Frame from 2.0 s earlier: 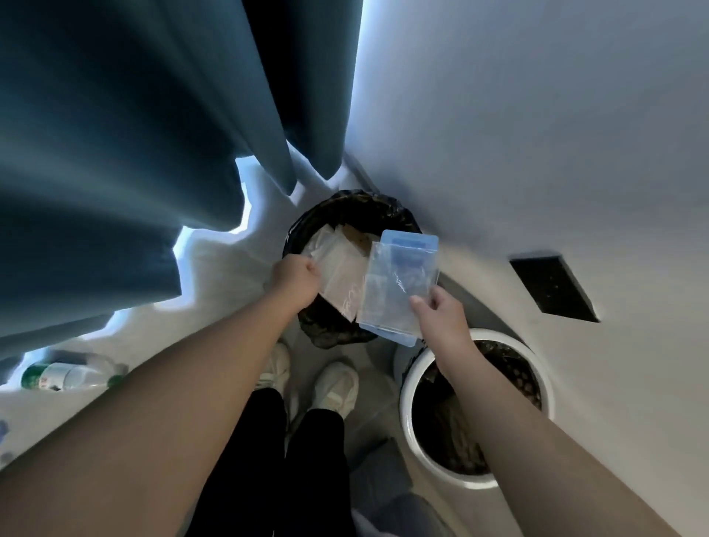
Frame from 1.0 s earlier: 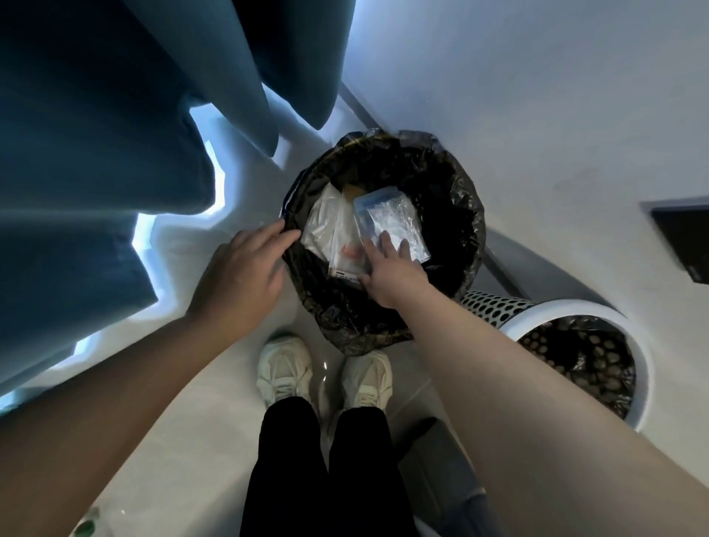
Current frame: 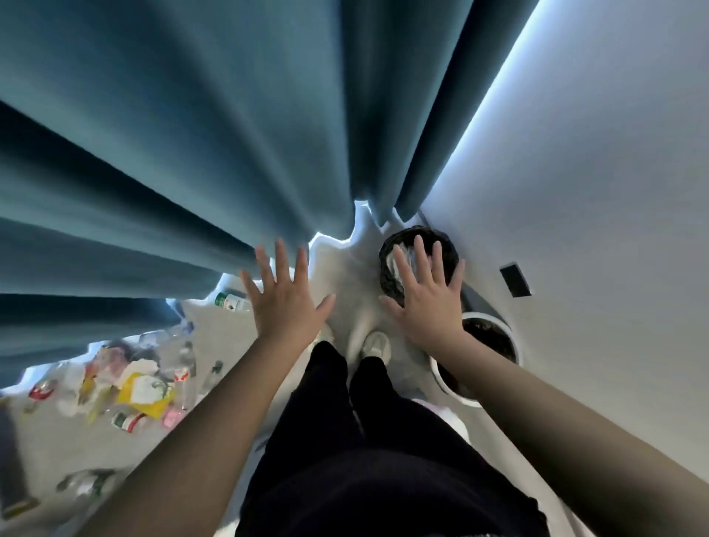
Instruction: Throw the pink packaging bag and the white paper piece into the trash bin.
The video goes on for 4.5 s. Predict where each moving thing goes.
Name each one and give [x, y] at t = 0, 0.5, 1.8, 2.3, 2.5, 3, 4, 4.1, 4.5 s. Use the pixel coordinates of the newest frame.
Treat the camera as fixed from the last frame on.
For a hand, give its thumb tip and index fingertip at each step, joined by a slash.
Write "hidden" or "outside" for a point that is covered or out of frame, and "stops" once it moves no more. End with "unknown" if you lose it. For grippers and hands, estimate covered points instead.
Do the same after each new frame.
pink packaging bag: [174, 416] [174, 416] [174, 416] [174, 416] [174, 416] [182, 414] [144, 366] stops
crumpled white tissue with green print: [148, 390] [148, 390] [148, 390] [148, 390] [148, 390] [149, 395] [158, 358] stops
left hand: [333, 292]/[299, 245] [196, 401]/[122, 386] outside [107, 454]/[80, 460] [150, 435]/[127, 438] [179, 427]/[168, 429] [133, 383]/[132, 376] [129, 379]/[128, 374] [123, 380]/[122, 378]
right hand: [382, 295]/[400, 247] [239, 365]/[223, 304] [15, 439]/outside [102, 414]/[79, 398] [141, 407]/[118, 395] [158, 388]/[146, 387] [161, 355]/[158, 348] stops

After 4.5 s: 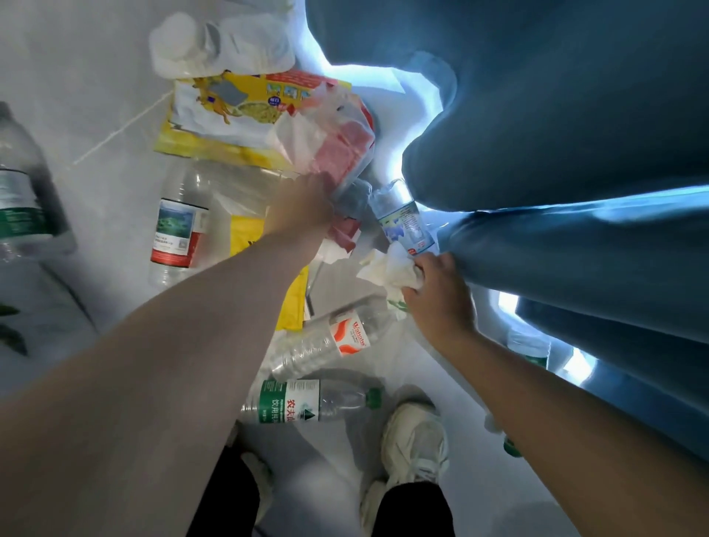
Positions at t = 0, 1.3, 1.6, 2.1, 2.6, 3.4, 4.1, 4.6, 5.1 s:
pink packaging bag: [345, 233] hidden hidden hidden hidden outside outside outside outside
flat white cardboard piece: [335, 248] hidden hidden hidden hidden outside outside outside outside
crumpled white tissue with green print: [391, 271] hidden hidden hidden hidden outside outside outside outside

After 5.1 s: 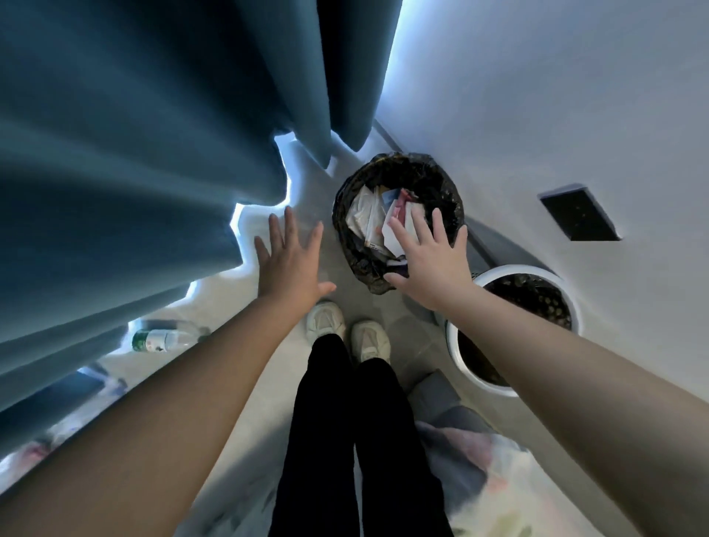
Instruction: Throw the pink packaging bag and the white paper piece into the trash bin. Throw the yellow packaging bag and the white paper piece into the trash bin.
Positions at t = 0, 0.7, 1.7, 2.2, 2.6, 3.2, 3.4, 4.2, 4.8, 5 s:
yellow WAITU packaging bag: [108, 492] [108, 492] [108, 492] [108, 492] [117, 488] [98, 439] [109, 439] outside outside outside
white paper piece with translucent wrapping: hidden hidden hidden hidden hidden [127, 475] [137, 467] outside outside outside
left hand: [334, 282]/[315, 217] [191, 500]/[130, 487] outside [103, 520]/[105, 531] [128, 502]/[123, 495] [128, 484]/[131, 498] [135, 476]/[143, 482] outside outside outside
right hand: [385, 269]/[395, 214] [205, 455]/[151, 400] outside [85, 507]/[81, 482] [113, 476]/[115, 474] [91, 441]/[95, 434] [101, 437]/[101, 434] outside outside outside

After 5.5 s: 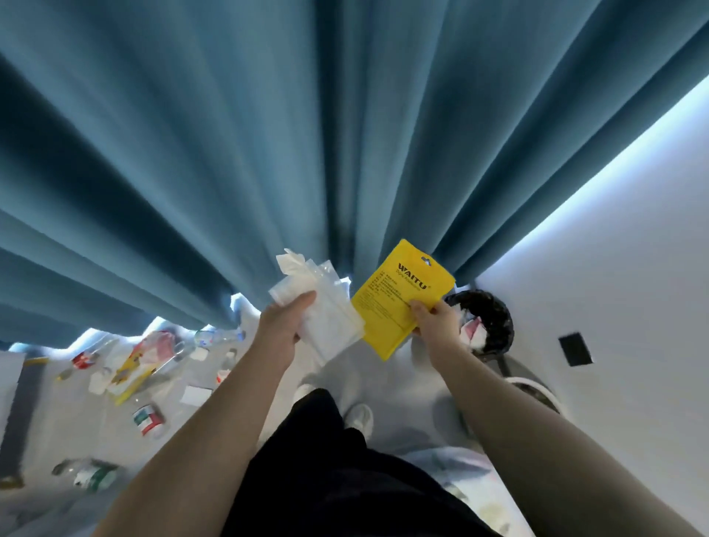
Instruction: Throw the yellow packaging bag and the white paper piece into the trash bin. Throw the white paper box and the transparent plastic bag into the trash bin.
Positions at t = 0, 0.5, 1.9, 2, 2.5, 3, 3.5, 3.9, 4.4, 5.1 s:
yellow WAITU packaging bag: [402, 299] [527, 309] [496, 340] [490, 333] [472, 321] stops
white paper piece with translucent wrapping: [317, 307] [434, 272] [516, 291] [516, 291] [516, 291] [516, 291] hidden hidden hidden hidden
left hand: [314, 292]/[309, 289] [440, 260]/[432, 256] [459, 314]/[457, 306] [452, 313]/[452, 303] [445, 310]/[448, 298] [468, 289]/[467, 255] [453, 311]/[420, 257] [335, 343]/[276, 305] [167, 406]/[102, 377] [156, 398]/[118, 400]
right hand: [415, 303]/[412, 301] [541, 317]/[541, 318] [507, 340]/[506, 340] [501, 333]/[499, 333] [482, 330]/[501, 327] [515, 304]/[541, 288] [492, 315]/[507, 269] [385, 313]/[387, 256] [223, 369]/[210, 315] [168, 359]/[151, 343]

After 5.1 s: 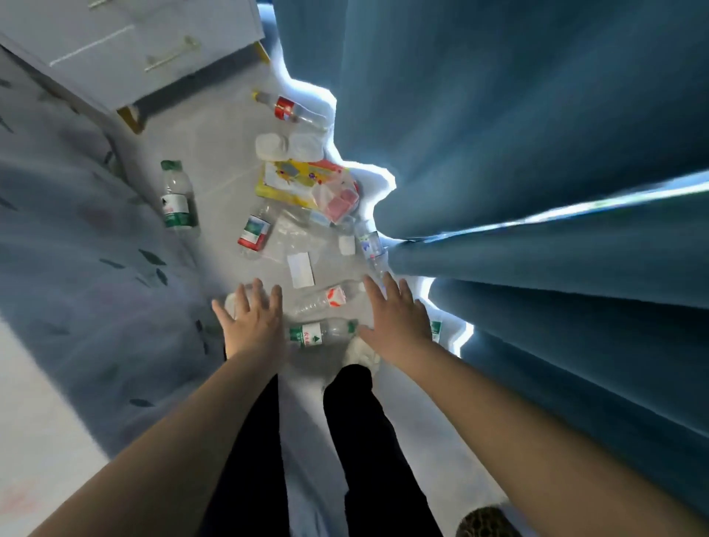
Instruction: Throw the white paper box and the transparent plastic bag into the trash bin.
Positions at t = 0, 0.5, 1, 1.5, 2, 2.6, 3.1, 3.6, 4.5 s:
flat white paper box: [300, 269] [300, 269] [303, 268] [299, 273] [285, 267] [279, 259] [294, 407] outside outside
flat transparent plastic bag: [299, 236] [299, 236] [299, 236] [294, 237] [299, 243] [333, 199] outside outside outside
small white paper scrap: [347, 245] [347, 245] [338, 252] [339, 252] [340, 253] [408, 252] outside outside outside
left hand: [299, 336]/[273, 279] [300, 281]/[290, 246] [290, 264]/[294, 248] [290, 263]/[286, 261] [277, 260]/[273, 260] [252, 254]/[249, 246] [246, 374]/[221, 364] outside outside
right hand: [359, 320]/[368, 272] [332, 267]/[341, 246] [340, 256]/[338, 247] [315, 251]/[321, 237] [336, 255]/[336, 253] [385, 244]/[394, 248] outside outside outside

